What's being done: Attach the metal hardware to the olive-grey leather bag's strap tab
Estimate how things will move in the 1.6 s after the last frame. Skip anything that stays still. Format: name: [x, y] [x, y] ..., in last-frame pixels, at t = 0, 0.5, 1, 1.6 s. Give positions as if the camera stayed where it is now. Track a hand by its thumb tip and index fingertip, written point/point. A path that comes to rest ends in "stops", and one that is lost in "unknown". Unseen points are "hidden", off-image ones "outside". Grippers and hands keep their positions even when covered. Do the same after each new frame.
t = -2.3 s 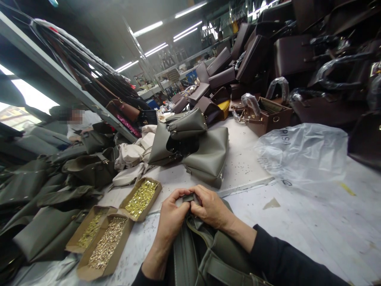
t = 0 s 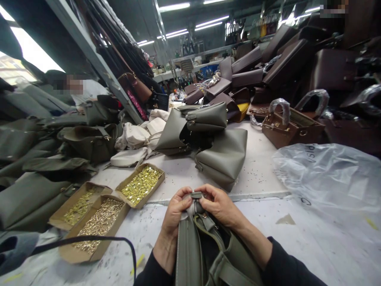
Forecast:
left hand: [194, 198]/[190, 191] [190, 198]/[190, 194] [195, 206]/[195, 196] [196, 196]/[195, 192]

